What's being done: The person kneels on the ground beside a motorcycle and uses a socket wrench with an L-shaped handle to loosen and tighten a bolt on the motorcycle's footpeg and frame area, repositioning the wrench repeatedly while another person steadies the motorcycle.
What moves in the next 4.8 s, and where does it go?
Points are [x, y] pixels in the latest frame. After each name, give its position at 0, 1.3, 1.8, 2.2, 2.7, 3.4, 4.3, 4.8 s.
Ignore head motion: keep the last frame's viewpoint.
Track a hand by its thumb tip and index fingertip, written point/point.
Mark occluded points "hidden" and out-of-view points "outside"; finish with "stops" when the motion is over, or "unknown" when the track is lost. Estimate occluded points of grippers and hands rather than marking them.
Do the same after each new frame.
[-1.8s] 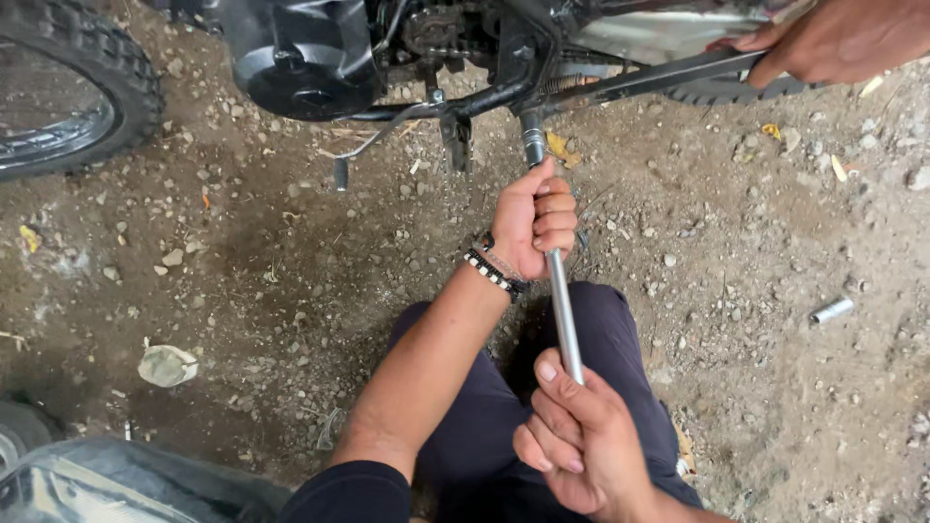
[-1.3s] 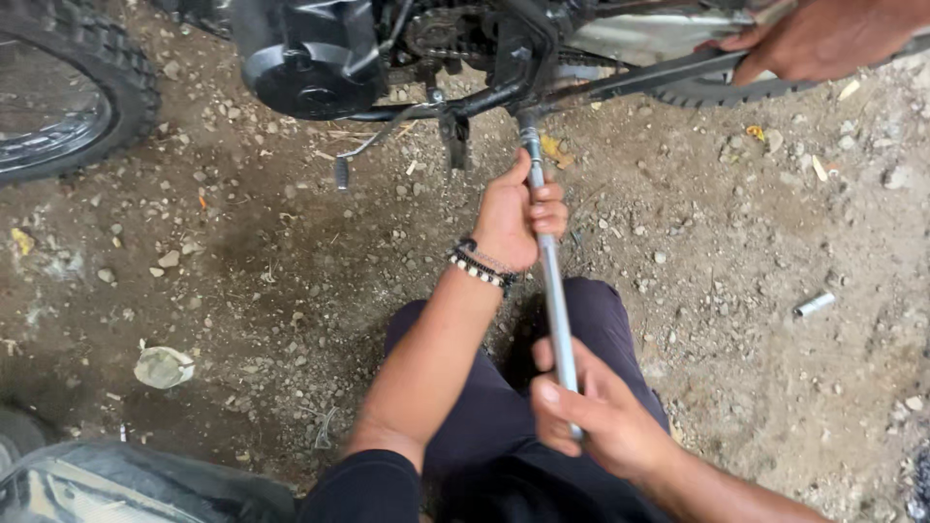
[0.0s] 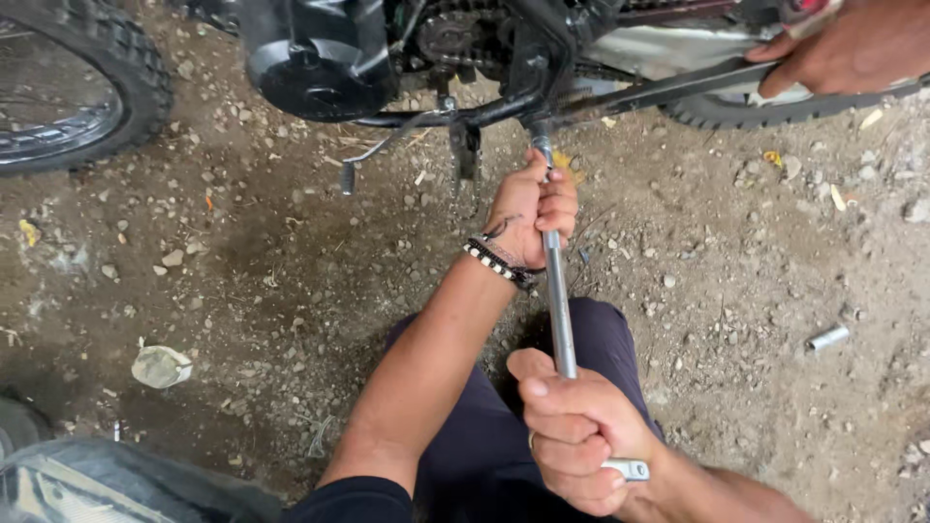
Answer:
L-shaped steel wrench handle: [559, 312] [577, 297] [574, 301] [570, 302] [591, 300] [640, 445] [577, 306] [608, 405]
chrome deep socket: [541, 147] [548, 145] [542, 138] [540, 145] [547, 135] [254, 251] [547, 331] [524, 297]
left hand: [537, 139]/[553, 172] [532, 162]/[540, 179] [531, 146]/[567, 161] [529, 151]/[549, 173] [536, 150]/[564, 170] [223, 163]/[252, 216] [570, 328]/[562, 329] [485, 266]/[524, 285]
right hand: [540, 380]/[564, 384] [535, 345]/[557, 362] [601, 356]/[605, 386] [563, 343]/[565, 371] [611, 351]/[597, 367] [684, 496]/[696, 476] [563, 390]/[549, 379] [631, 408]/[644, 389]

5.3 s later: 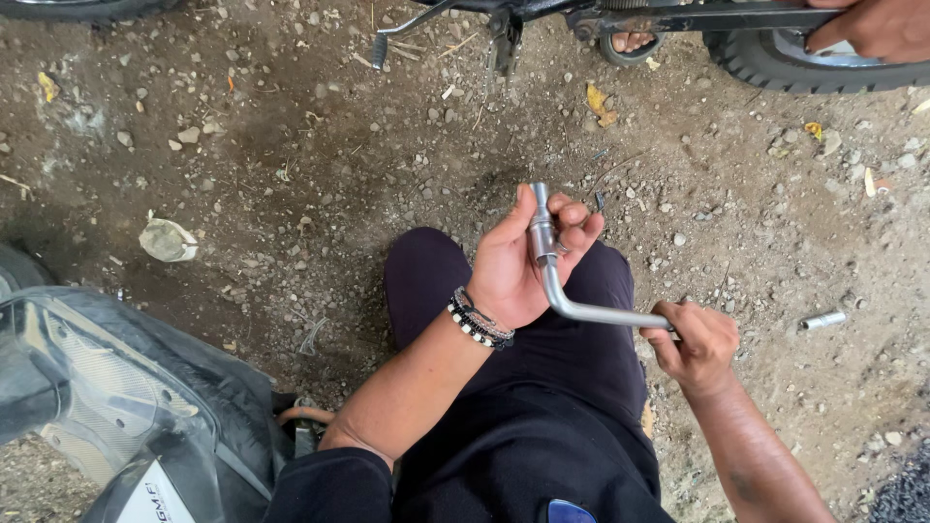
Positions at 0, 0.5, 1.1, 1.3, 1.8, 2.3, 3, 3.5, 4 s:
L-shaped steel wrench handle: [610, 315] [629, 294] [620, 302] [621, 296] [601, 293] [626, 174] [577, 198] [684, 149] [659, 44]
chrome deep socket: [542, 222] [549, 222] [544, 239] [552, 248] [567, 210] [570, 75] [563, 64] [562, 61] [564, 73]
left hand: [522, 184]/[551, 212] [522, 191]/[556, 217] [561, 229]/[554, 215] [543, 202]/[538, 226] [574, 149]/[585, 174] [563, 77]/[586, 80] [564, 45]/[575, 70] [549, 49]/[575, 68] [555, 58]/[574, 85]
right hand: [637, 325]/[654, 312] [662, 280]/[682, 274] [603, 312]/[604, 307] [591, 303]/[595, 303] [605, 314]/[579, 307] [615, 175]/[620, 165] [619, 252]/[611, 243] [929, 147]/[875, 186] unknown

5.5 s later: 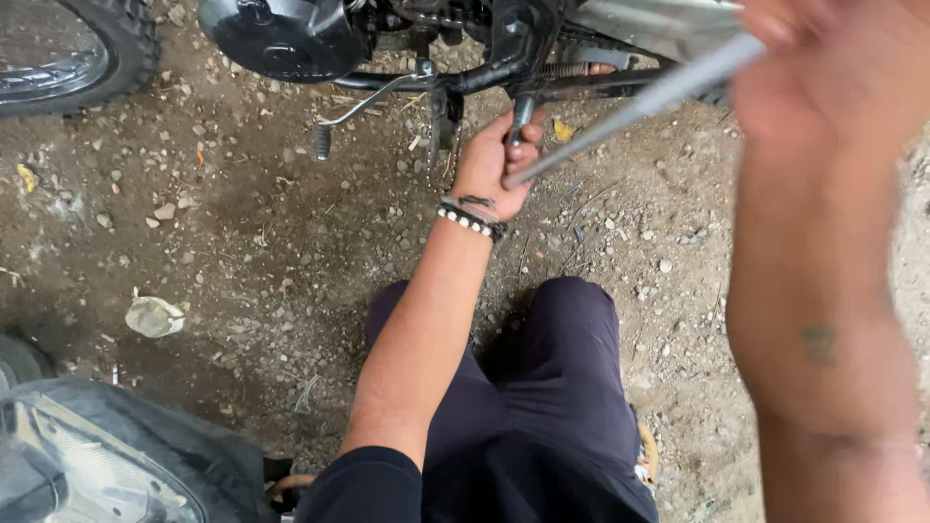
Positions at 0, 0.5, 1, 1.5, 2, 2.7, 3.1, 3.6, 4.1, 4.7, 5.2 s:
L-shaped steel wrench handle: [647, 102] [584, 240] [536, 245] [675, 190] [668, 230] [534, 245] [530, 243] [580, 109] [663, 232] [558, 232] [649, 148]
chrome deep socket: [522, 115] [522, 119] [519, 112] [521, 117] [512, 165] [516, 118] [521, 111] [517, 117] [511, 147] [517, 112] [518, 132]
left hand: [506, 113]/[535, 118] [527, 121]/[533, 128] [529, 112]/[529, 135] [513, 109]/[529, 119] [502, 154]/[519, 157] [523, 120]/[526, 135] [524, 111]/[524, 131] [500, 118]/[533, 116] [505, 139]/[509, 144] [524, 112]/[513, 115] [506, 127]/[518, 134]
right hand: outside/[882, 30] [672, 251]/[666, 264] [599, 262]/[596, 270] [921, 103]/[841, 157] [888, 173]/[843, 222] [592, 262]/[587, 271] [576, 264]/[574, 260] [650, 1]/[655, 72] [864, 200]/[807, 239] [646, 248]/[638, 262] outside/[785, 110]

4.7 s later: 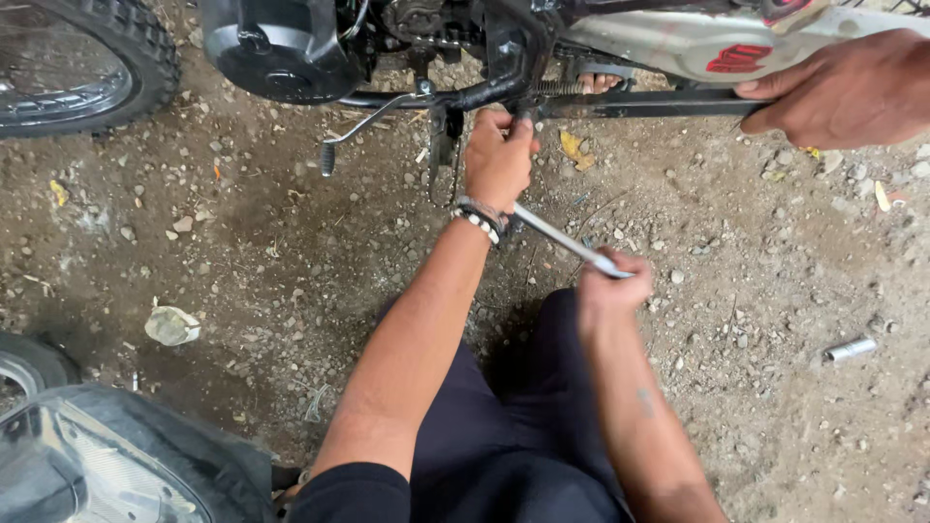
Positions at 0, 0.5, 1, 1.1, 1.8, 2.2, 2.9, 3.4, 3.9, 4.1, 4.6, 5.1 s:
L-shaped steel wrench handle: [565, 243] [651, 159] [560, 247] [549, 249] [628, 254] [538, 260] [656, 218] [555, 247] [632, 110] [674, 193] [550, 247] [531, 242]
chrome deep socket: [522, 123] [523, 144] [521, 129] [523, 124] [522, 159] [525, 123] [510, 154] [524, 119] [523, 121] [519, 134] [525, 114] [524, 115]
left hand: [528, 124]/[518, 127] [510, 139]/[523, 146] [531, 122]/[515, 126] [531, 118]/[514, 119] [516, 147]/[520, 158] [533, 120]/[519, 126] [503, 139]/[512, 152] [535, 116]/[521, 126] [511, 115]/[517, 123] [507, 122]/[516, 134] [528, 115]/[503, 113] [535, 112]/[511, 115]
right hand: [657, 259]/[649, 273] outside/[782, 121] [620, 258]/[618, 272] [604, 260]/[606, 271] [807, 234]/[777, 268] [579, 274]/[578, 279] [886, 144]/[818, 216] [618, 266]/[620, 277] outside/[789, 72] [887, 117]/[827, 187] [603, 260]/[603, 272] [560, 251]/[558, 243]

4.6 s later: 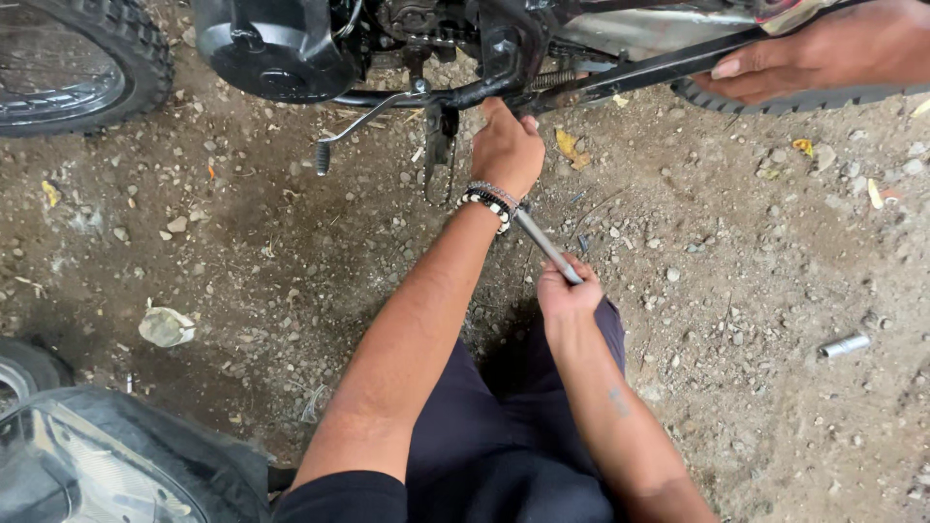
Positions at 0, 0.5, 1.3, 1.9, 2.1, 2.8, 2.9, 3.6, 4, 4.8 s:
L-shaped steel wrench handle: [546, 245] [527, 241] [575, 241] [560, 239] [611, 156] [650, 264] [639, 259] [547, 244] [575, 104] [546, 250]
chrome deep socket: [520, 113] [520, 114] [522, 136] [516, 121] [518, 130] [515, 178] [513, 159] [514, 127] stops
left hand: [524, 114]/[498, 112] [530, 111]/[506, 114] [515, 131]/[514, 131] [526, 119]/[518, 128] [507, 119]/[518, 129] [503, 170]/[518, 175] [508, 160]/[520, 162] [524, 125]/[510, 130] [502, 120]/[511, 127] [529, 133]/[504, 129]
right hand: [599, 259]/[599, 271] [556, 250]/[554, 242] [681, 251]/[673, 276] [648, 244]/[650, 254] [778, 47]/[747, 135] [792, 230]/[738, 284] [797, 243]/[750, 279] [603, 251]/[606, 261] [727, 8]/[712, 96] [577, 243]/[582, 256]

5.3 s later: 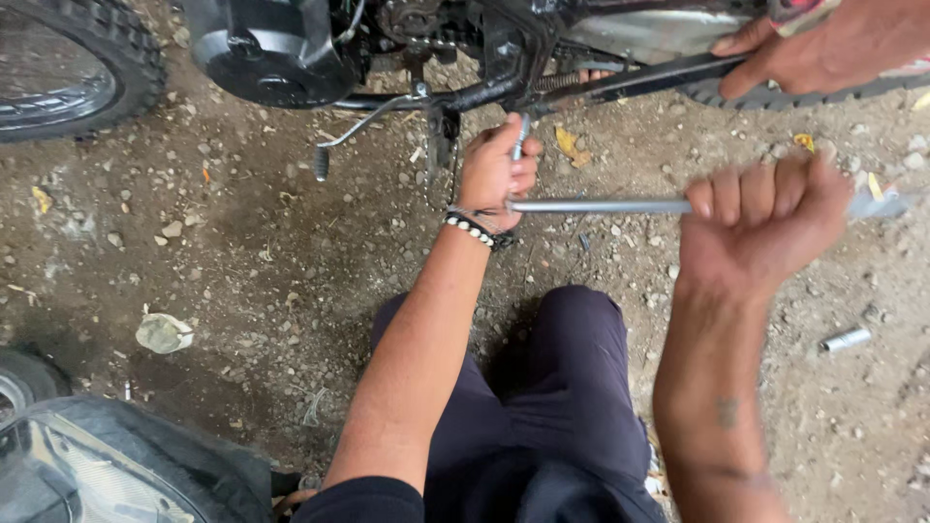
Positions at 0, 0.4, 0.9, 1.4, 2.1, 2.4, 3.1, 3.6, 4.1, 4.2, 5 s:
L-shaped steel wrench handle: [664, 206] [672, 236] [532, 242] [643, 149] [535, 249] [556, 238] [656, 245] [601, 250] [569, 240] [624, 234] [554, 251]
chrome deep socket: [520, 134] [521, 157] [516, 127] [520, 129] [518, 131] [520, 126] [519, 151] [517, 141] [521, 130] [522, 130] [520, 137]
left hand: [514, 121]/[522, 133] [514, 138]/[518, 151] [529, 123]/[513, 133] [505, 120]/[519, 133] [523, 131]/[512, 140] [527, 113]/[516, 125] [505, 167]/[528, 170] [515, 150]/[514, 163] [521, 137]/[516, 152] [516, 137]/[520, 152] [520, 142]/[513, 156]
right hand: [778, 172]/[741, 213] [822, 180]/[785, 241] [575, 254]/[574, 250] [807, 77]/[768, 153] [575, 249]/[577, 261] [638, 228]/[637, 246] [773, 223]/[737, 270] [691, 245]/[681, 267] [656, 243]/[654, 254] [751, 217]/[717, 243] [627, 253]/[621, 273]

